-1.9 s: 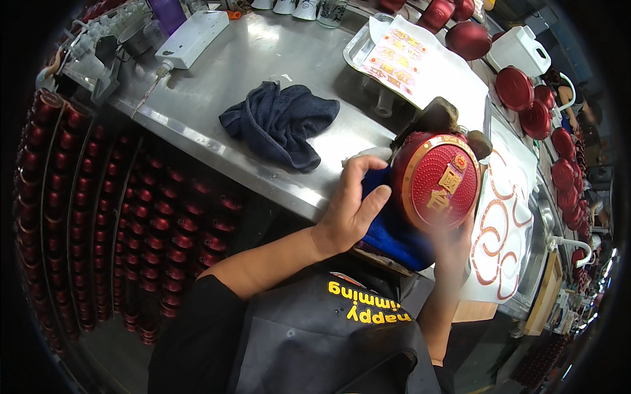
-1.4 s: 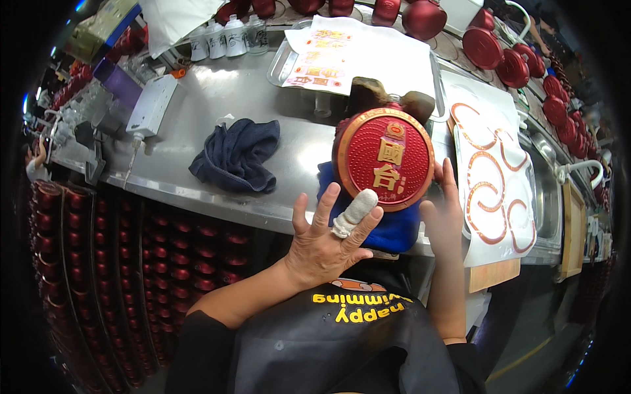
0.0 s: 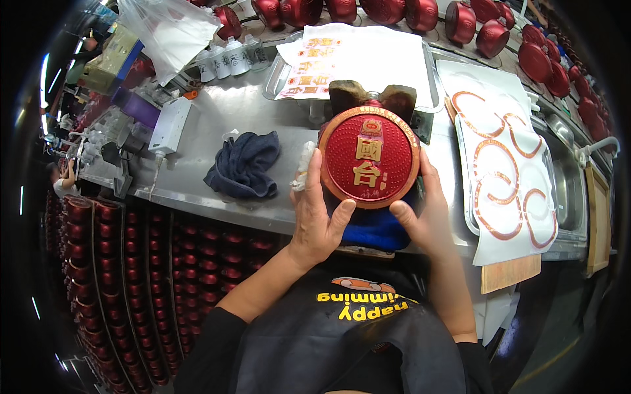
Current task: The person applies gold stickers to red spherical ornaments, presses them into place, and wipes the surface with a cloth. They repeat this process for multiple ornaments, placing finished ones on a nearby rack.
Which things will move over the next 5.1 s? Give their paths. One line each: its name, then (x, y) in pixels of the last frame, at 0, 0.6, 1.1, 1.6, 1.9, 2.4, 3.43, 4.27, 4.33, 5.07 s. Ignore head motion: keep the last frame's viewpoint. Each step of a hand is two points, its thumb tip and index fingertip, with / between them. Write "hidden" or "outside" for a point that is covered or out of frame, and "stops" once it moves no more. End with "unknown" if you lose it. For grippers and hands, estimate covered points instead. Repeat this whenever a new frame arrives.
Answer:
green plastic scraper: hidden hidden hidden (431, 192) (460, 195) (380, 86) (359, 231) (433, 178) (435, 174) (449, 141)
left hand: (358, 205)/(313, 151) (345, 158)/(330, 121) (409, 128)/(396, 114) (416, 145)/(398, 115) (400, 123)/(394, 105) (325, 163)/(332, 125) (334, 206)/(306, 161) (360, 246)/(337, 183) (354, 238)/(329, 173) (384, 154)/(398, 116)
right hand: (385, 202)/(421, 146) (408, 182)/(420, 148) (404, 187)/(414, 150) (421, 201)/(446, 158) (459, 190)/(468, 170) (381, 86)/(379, 70) (375, 236)/(363, 228) (430, 175)/(439, 166) (433, 168)/(440, 159) (448, 140)/(452, 136)

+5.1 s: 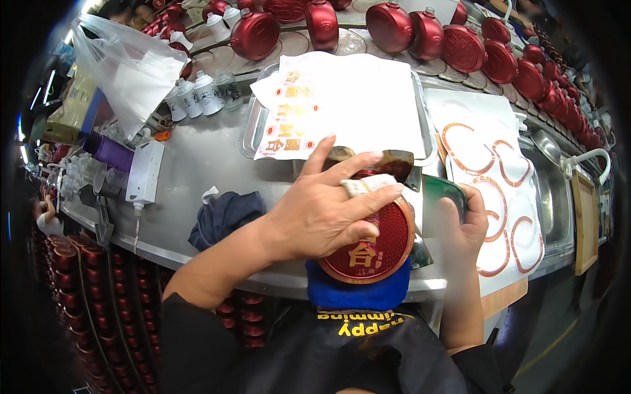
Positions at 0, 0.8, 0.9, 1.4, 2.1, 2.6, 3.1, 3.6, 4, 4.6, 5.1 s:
dark blue cloth: (226, 217) (226, 217) (226, 217) (226, 217) (233, 233) (299, 192) (322, 200) (323, 238) (327, 213) (325, 196) (326, 197)
green plastic scraper: (443, 200) (423, 235) (427, 227) (427, 228) (434, 223) (432, 235) (431, 232) (427, 232) stops
left hand: (380, 236)/(394, 187) (340, 284)/(334, 235) (340, 282)/(344, 233) (353, 284)/(362, 237) (245, 213)/(233, 189) (284, 193)/(283, 179) (321, 241)/(336, 223) (339, 289)/(348, 267) (365, 256)/(383, 229) (361, 237)/(371, 223) (352, 234)/(358, 224)
right hand: (443, 201)/(446, 192) (420, 236)/(430, 222) (425, 228)/(435, 211) (424, 227)/(431, 212) (433, 227)/(435, 211) (434, 235)/(438, 224) (427, 234)/(434, 220) stops

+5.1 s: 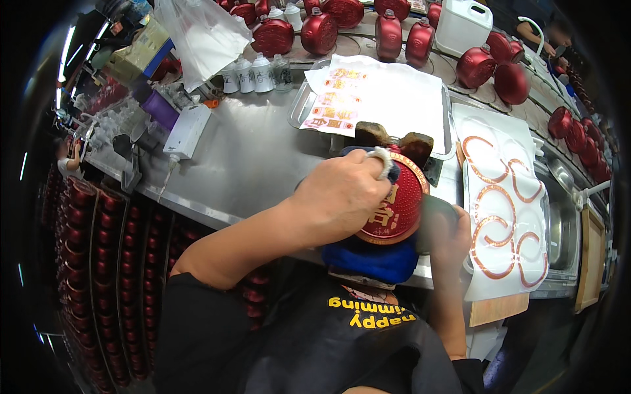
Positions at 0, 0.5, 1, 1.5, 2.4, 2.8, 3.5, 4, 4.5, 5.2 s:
red round bottle with gold ring: (392, 199) (392, 199) (392, 199) (392, 199) (392, 199) (392, 199) (384, 198) (417, 179) (183, 290) (209, 388)
red round bottle: (272, 37) (272, 37) (272, 37) (272, 37) (272, 37) (272, 37) (272, 37) (435, 50) (467, 68) hidden
dark blue cloth: (357, 163) (335, 196) (327, 219) (353, 203) (326, 225) (286, 209) stops
green plastic scraper: (437, 219) (440, 214) (439, 211) (452, 228) (441, 232) (429, 237) (492, 173) hidden hidden hidden
left hand: (374, 196)/(381, 189) (353, 169)/(370, 157) (352, 255)/(374, 238) (415, 233)/(415, 228) (325, 193)/(337, 178) (364, 265)/(384, 249) (352, 151)/(366, 154) (401, 201)/(389, 181) (179, 277)/(171, 273) (206, 388)/(207, 392)
right hand: (436, 216)/(443, 207) (438, 214)/(446, 207) (438, 211)/(443, 203) (452, 227)/(455, 223) (436, 233)/(443, 227) (421, 237)/(432, 232) (493, 175)/(488, 151) (440, 26)/(447, 25) (424, 60)/(426, 52) (330, 220)/(334, 205)

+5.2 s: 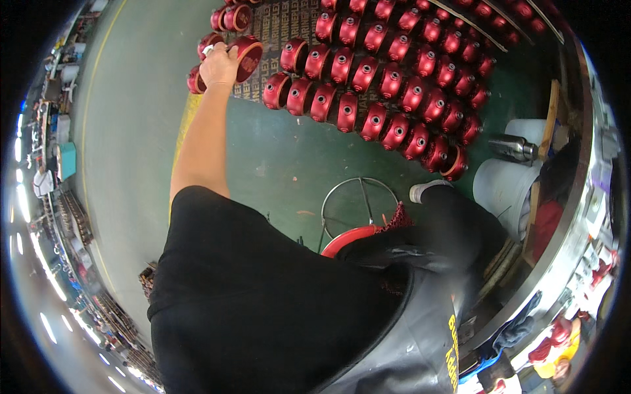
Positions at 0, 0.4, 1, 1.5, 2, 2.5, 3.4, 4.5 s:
red round bottle with gold ring: (243, 58) (249, 81) (255, 85) hidden hidden hidden hidden hidden
red round bottle: hidden hidden hidden outside (491, 391) (496, 391) (492, 384) (485, 378)
left hand: (237, 48)/(225, 48) (242, 75)/(232, 79) (256, 80)/(240, 83) (487, 193)/(498, 178) (489, 385)/(501, 370) (499, 382)/(501, 364) (498, 380)/(499, 361) (506, 381)/(510, 366)
right hand: (486, 315)/(491, 313) (503, 312)/(505, 311) (516, 334)/(516, 333) outside outside (501, 374)/(511, 365) (491, 367)/(486, 370) (502, 379)/(502, 380)

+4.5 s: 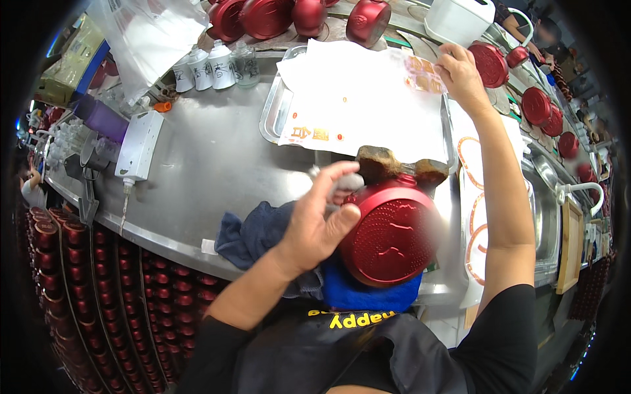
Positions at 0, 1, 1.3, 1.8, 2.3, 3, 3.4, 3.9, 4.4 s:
gold character sticker: (424, 75) (426, 104) (408, 105) (392, 104) (391, 113) (460, 231) (402, 239) (396, 235) (395, 235)
gold character sticker: hidden (426, 127) (422, 134) (420, 140) (430, 128) hidden hidden hidden hidden
left hand: (364, 208)/(358, 166) (427, 92)/(418, 94) (416, 93)/(403, 99) (396, 85)/(391, 98) (394, 97)/(389, 105) (383, 222)/(357, 173) (379, 221)/(359, 178) (389, 253)/(359, 186) (389, 256)/(359, 187)
right hand: (438, 66)/(440, 63) (428, 124)/(423, 117) (425, 124)/(422, 124) (428, 134)/(429, 132) (429, 110)/(444, 103) (481, 228)/(492, 227) (420, 218)/(430, 215) (413, 212)/(424, 209) (412, 211)/(423, 207)

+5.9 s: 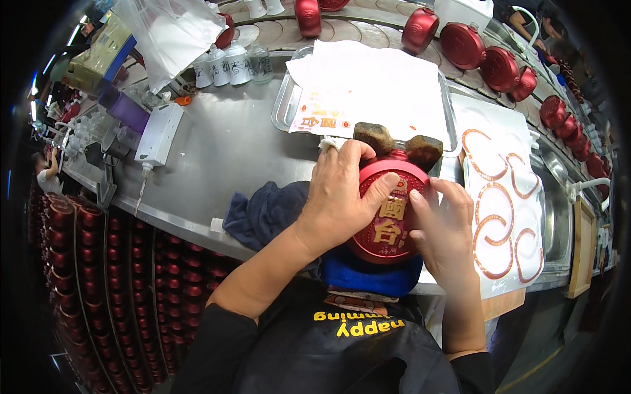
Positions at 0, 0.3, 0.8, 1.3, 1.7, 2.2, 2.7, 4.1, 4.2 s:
left hand: (396, 182)/(369, 155) (389, 209)/(360, 154) (384, 231)/(356, 158) (392, 208)/(361, 152) (400, 185)/(369, 155) (401, 178)/(369, 156) (395, 168)/(369, 156) (382, 231)/(348, 159) (380, 233)/(345, 155)
right hand: (408, 231)/(409, 197) (405, 249)/(407, 216) (403, 264)/(402, 232) (405, 256)/(405, 222) (406, 239)/(408, 201) (407, 233)/(411, 193) (404, 236)/(408, 195) (428, 246)/(429, 219) (428, 223)/(425, 202)

